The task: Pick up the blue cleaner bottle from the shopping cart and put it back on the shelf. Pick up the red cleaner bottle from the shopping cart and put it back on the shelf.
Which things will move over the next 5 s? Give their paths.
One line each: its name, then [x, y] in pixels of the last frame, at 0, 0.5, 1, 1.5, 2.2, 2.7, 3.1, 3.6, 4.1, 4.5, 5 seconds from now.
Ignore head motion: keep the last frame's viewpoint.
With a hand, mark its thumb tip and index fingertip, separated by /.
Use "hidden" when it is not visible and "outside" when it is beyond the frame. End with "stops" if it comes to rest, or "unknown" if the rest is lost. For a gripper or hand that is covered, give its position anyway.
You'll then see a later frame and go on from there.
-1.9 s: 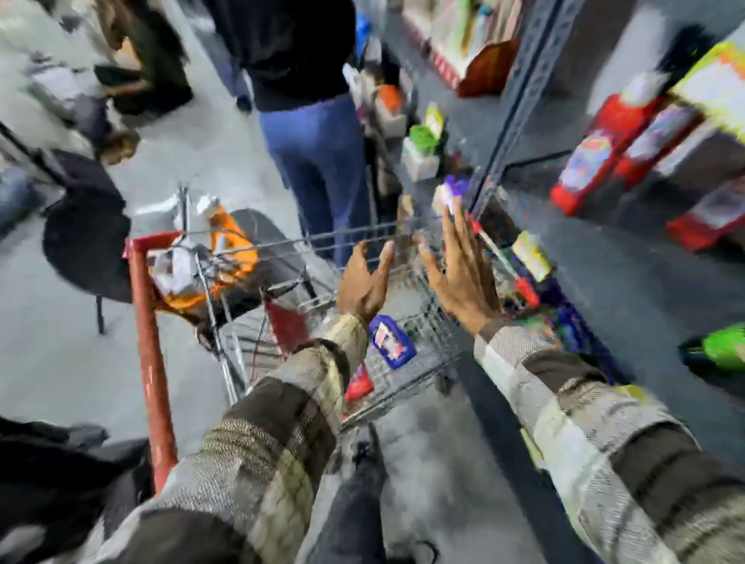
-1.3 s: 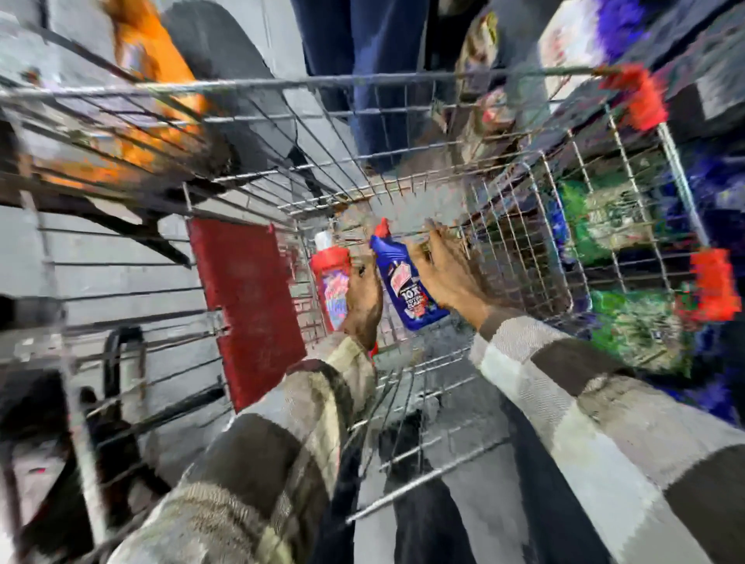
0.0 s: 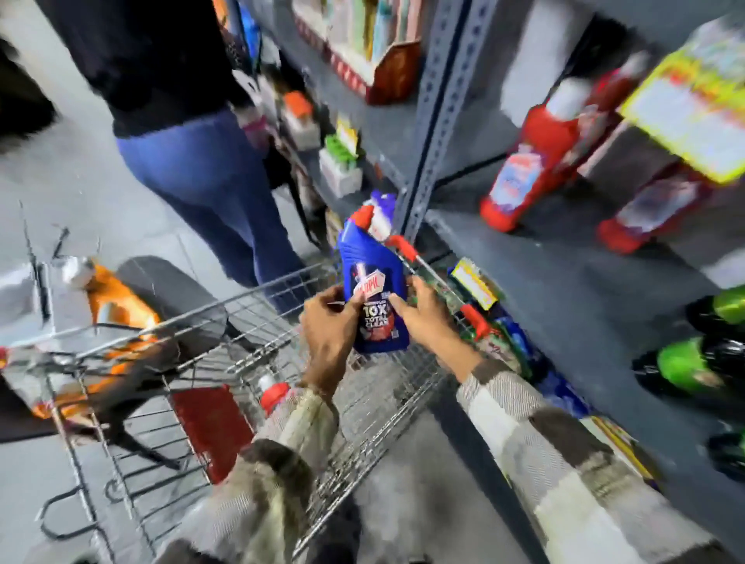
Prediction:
blue Harpic cleaner bottle: [372, 285] [675, 275] outside outside outside outside stops
red Harpic cleaner bottle: [275, 395] [275, 395] [275, 395] [275, 395] [275, 395] [275, 395] [275, 395] [275, 395] [286, 411] [286, 412] [299, 404]
left hand: [367, 290]/[360, 289] [673, 285]/[631, 274] outside outside outside outside [595, 352]/[560, 328] [273, 313]/[270, 321] [278, 405]/[283, 418] [285, 421]/[278, 428] [289, 413]/[287, 409]
right hand: [387, 297]/[396, 288] [686, 302]/[691, 288] outside outside outside outside [612, 386]/[622, 347] [294, 321]/[306, 302] [301, 408]/[309, 388] [293, 422]/[300, 411] [304, 409]/[308, 403]

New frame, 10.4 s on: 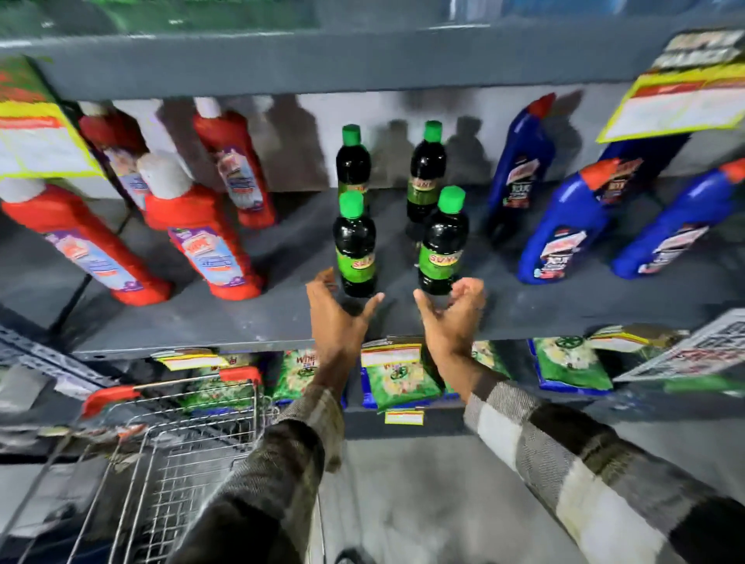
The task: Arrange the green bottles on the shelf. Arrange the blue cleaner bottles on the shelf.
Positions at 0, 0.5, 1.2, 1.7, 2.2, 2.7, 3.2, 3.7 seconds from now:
blue Harpic cleaner bottle: [563, 230] [563, 230] [563, 230] [563, 230] [563, 230] [547, 228] stops
left hand: [380, 294]/[333, 276] [375, 283]/[338, 277] [371, 282]/[332, 272] [419, 297]/[368, 287] [557, 301]/[523, 261] [549, 303]/[524, 257] [555, 307]/[517, 262] [555, 304]/[519, 263]
right hand: [419, 294]/[451, 291] [416, 280]/[446, 258] [418, 281]/[449, 262] [453, 306]/[484, 271] [551, 303]/[582, 258] [568, 305]/[583, 255] [596, 308]/[614, 268] [604, 302]/[612, 269]

